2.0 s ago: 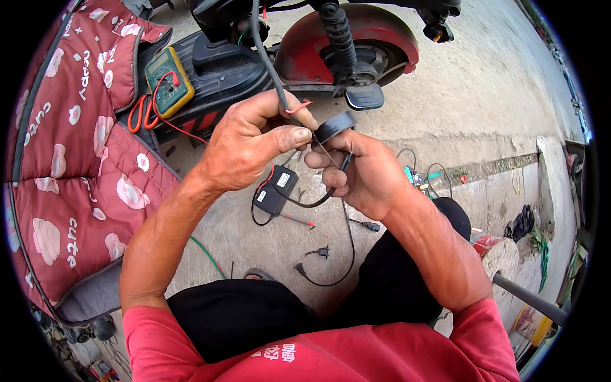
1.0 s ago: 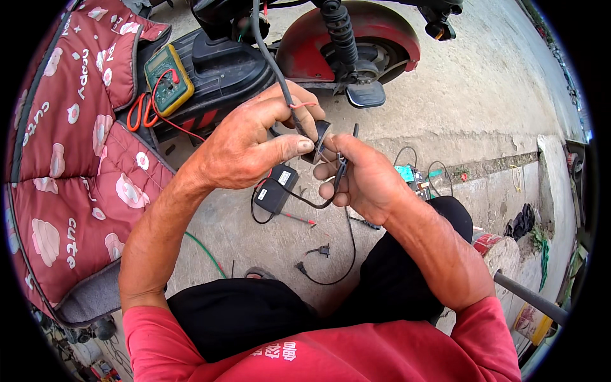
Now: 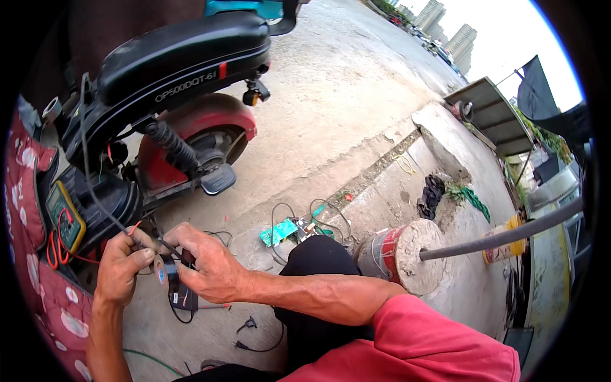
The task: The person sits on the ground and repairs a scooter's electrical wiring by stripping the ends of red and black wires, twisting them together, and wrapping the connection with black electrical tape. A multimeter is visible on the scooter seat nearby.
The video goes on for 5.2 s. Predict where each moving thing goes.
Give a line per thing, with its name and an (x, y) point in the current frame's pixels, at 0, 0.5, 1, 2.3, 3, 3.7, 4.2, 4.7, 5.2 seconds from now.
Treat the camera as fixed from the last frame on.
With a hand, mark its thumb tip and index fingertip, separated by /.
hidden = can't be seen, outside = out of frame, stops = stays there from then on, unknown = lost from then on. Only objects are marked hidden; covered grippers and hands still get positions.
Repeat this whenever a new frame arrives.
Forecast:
roll of black electrical tape: (167, 272) (166, 238) (170, 247) (155, 271) (148, 271) (169, 303) (178, 313) (183, 333) (163, 336)
grey cable with red and black wires: (103, 210) (97, 200) (108, 183) (129, 203) (128, 198) (137, 186) (130, 202) stops
black charger cord: (183, 262) (182, 259) (189, 263) (186, 277) (188, 275) (186, 249) (181, 261) (178, 257) (178, 267)
left hand: (148, 251)/(148, 248) (151, 255)/(146, 251) (168, 266)/(165, 235) (166, 280)/(158, 261) (159, 269)/(156, 264) (212, 334)/(204, 318) (183, 323)/(176, 316) (185, 340)/(182, 332) (142, 267)/(143, 260)
right hand: (169, 259)/(168, 244) (164, 243)/(165, 246) (174, 244)/(170, 251) (168, 258)/(169, 256) (164, 253)/(172, 254) (161, 225)/(168, 235) (156, 238)/(163, 245) (151, 231)/(164, 237) (157, 248)/(171, 250)

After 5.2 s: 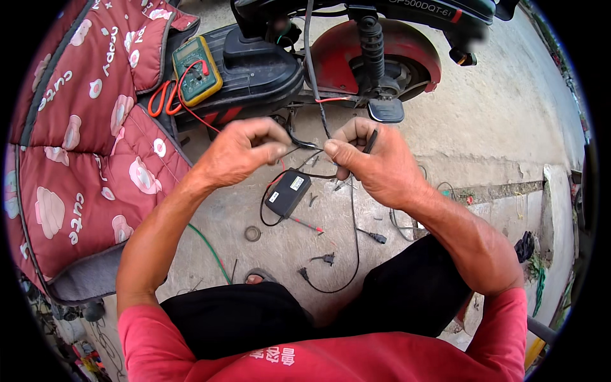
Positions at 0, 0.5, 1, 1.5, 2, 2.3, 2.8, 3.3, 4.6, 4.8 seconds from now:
grey cable with red and black wires: (312, 76) (317, 56) (326, 61) (336, 58) (350, 62) (352, 62) (348, 61) (346, 60) (335, 69) (339, 68)
black charger cord: (339, 176) (344, 175) (360, 175) (359, 162) (363, 161) (364, 162) (361, 165) (359, 162) (346, 164) (352, 162)
left hand: (280, 155)/(283, 149) (340, 114)/(346, 101) (327, 134)/(341, 117) (324, 153)/(338, 124) (317, 136)/(323, 116) (317, 134)/(323, 111) (318, 139)/(326, 111) (313, 136)/(322, 104) (337, 153)/(349, 133) (347, 155)/(356, 136)
right hand: (328, 143)/(338, 153) (334, 154)/(344, 158) (363, 119)/(346, 135) (353, 95)/(337, 101) (346, 105)/(344, 98) (352, 105)/(345, 99) (356, 106)/(341, 102) (352, 104)/(341, 101) (394, 70)/(322, 93) (389, 76)/(320, 95)

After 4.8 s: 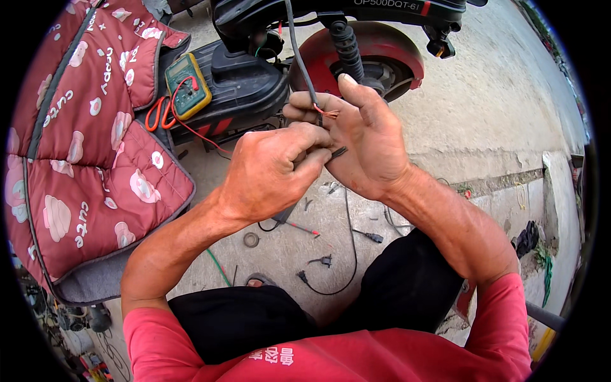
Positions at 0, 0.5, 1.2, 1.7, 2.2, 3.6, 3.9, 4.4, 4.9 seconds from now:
grey cable with red and black wires: (305, 74) (319, 71) (325, 70) (321, 70) (319, 69) (314, 68) stops
black charger cord: (327, 160) (309, 170) (318, 166) (313, 166) stops
left hand: (321, 154)/(328, 136) (299, 133)/(301, 128) (282, 124)/(286, 118) (286, 126)/(289, 123) (284, 125)/(289, 124) (285, 128)/(292, 121) stops
right hand: (351, 75)/(292, 101) (302, 149)/(303, 133) (311, 143)/(310, 140) (311, 141)/(308, 140) (312, 141)/(309, 139) (311, 140)/(309, 140) (313, 136)/(310, 138) (312, 135)/(308, 137) (314, 132)/(309, 133)

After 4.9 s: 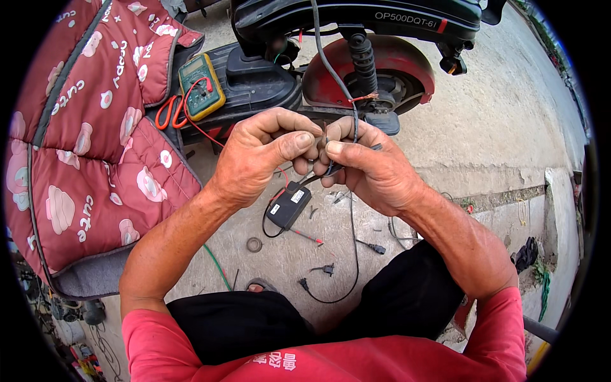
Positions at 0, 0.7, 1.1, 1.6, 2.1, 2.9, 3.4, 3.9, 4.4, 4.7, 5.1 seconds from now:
grey cable with red and black wires: (337, 78) (316, 61) (322, 79) (314, 88) (311, 85) (312, 85) (311, 86) (311, 85) (314, 88) stops
black charger cord: (328, 173) (335, 187) (345, 194) (341, 196) (339, 196) (342, 191) (341, 189) (344, 183) stops
left hand: (305, 134)/(315, 130) (334, 109)/(346, 108) (325, 128)/(337, 126) (313, 143)/(319, 140) (304, 146)/(312, 145) (309, 149)/(314, 143) (306, 147)/(314, 143) (305, 153)/(326, 134) (309, 156)/(331, 136) (315, 151)/(332, 140) (316, 148)/(330, 140)
right hand: (333, 143)/(328, 144) (330, 166)/(327, 164) (350, 166)/(345, 171) (343, 171)/(338, 176) (341, 175)/(346, 179) (337, 164)/(333, 166) (333, 157)/(329, 164) (336, 149)/(335, 161) (338, 149)/(339, 158) stops

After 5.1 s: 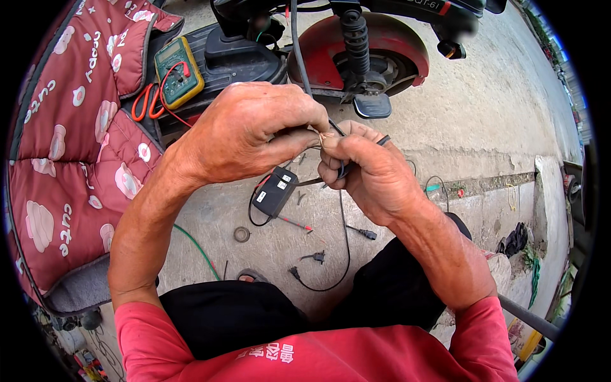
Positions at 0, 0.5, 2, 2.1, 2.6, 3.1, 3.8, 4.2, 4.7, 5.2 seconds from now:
grey cable with red and black wires: (303, 70) (304, 68) (305, 68) (303, 67) (296, 60) (302, 61) (298, 56) (293, 49) (311, 93) (307, 61)
left hand: (306, 137)/(322, 128) (307, 137)/(323, 126) (303, 136)/(313, 125) (300, 135)/(308, 125) (300, 126)/(314, 110) (308, 131)/(324, 118) (303, 113)/(321, 96) (310, 130)/(321, 118) (305, 105)/(312, 88) (317, 113)/(325, 109)
right hand: (329, 138)/(336, 150) (328, 139)/(334, 149) (326, 133)/(319, 147) (322, 135)/(320, 148) (323, 126)/(325, 139) (336, 125)/(333, 137) (338, 120)/(333, 133) (334, 129)/(336, 137) (332, 126)/(334, 137) (353, 115)/(351, 134)

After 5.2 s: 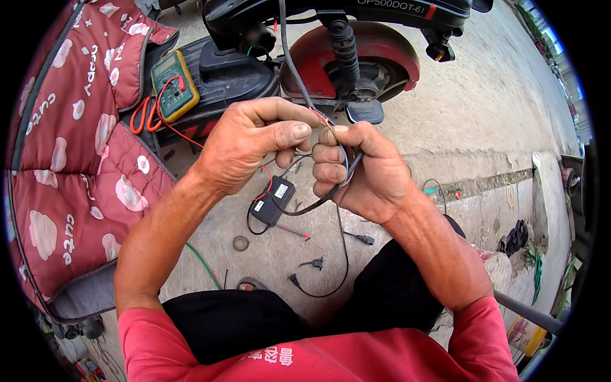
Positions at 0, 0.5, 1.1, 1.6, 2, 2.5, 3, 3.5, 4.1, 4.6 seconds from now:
black charger cord: (336, 188) (337, 202) (330, 177) (332, 173) (331, 167) (333, 167) (333, 170) (325, 170) (333, 187) (329, 170)
left hand: (305, 125)/(314, 120) (306, 129)/(325, 129) (315, 120)/(315, 126) (306, 115)/(313, 123) (312, 114)/(313, 124) (313, 109)/(317, 115) (312, 111)/(315, 119) (317, 108)/(313, 121) (304, 119)/(331, 131) (314, 111)/(315, 120)
right hand: (341, 125)/(338, 143) (333, 134)/(324, 155) (317, 136)/(326, 142) (331, 122)/(317, 142) (320, 128)/(323, 136) (323, 129)/(323, 137) (333, 117)/(323, 141) (315, 133)/(321, 142) (324, 132)/(324, 150) (316, 125)/(321, 139)

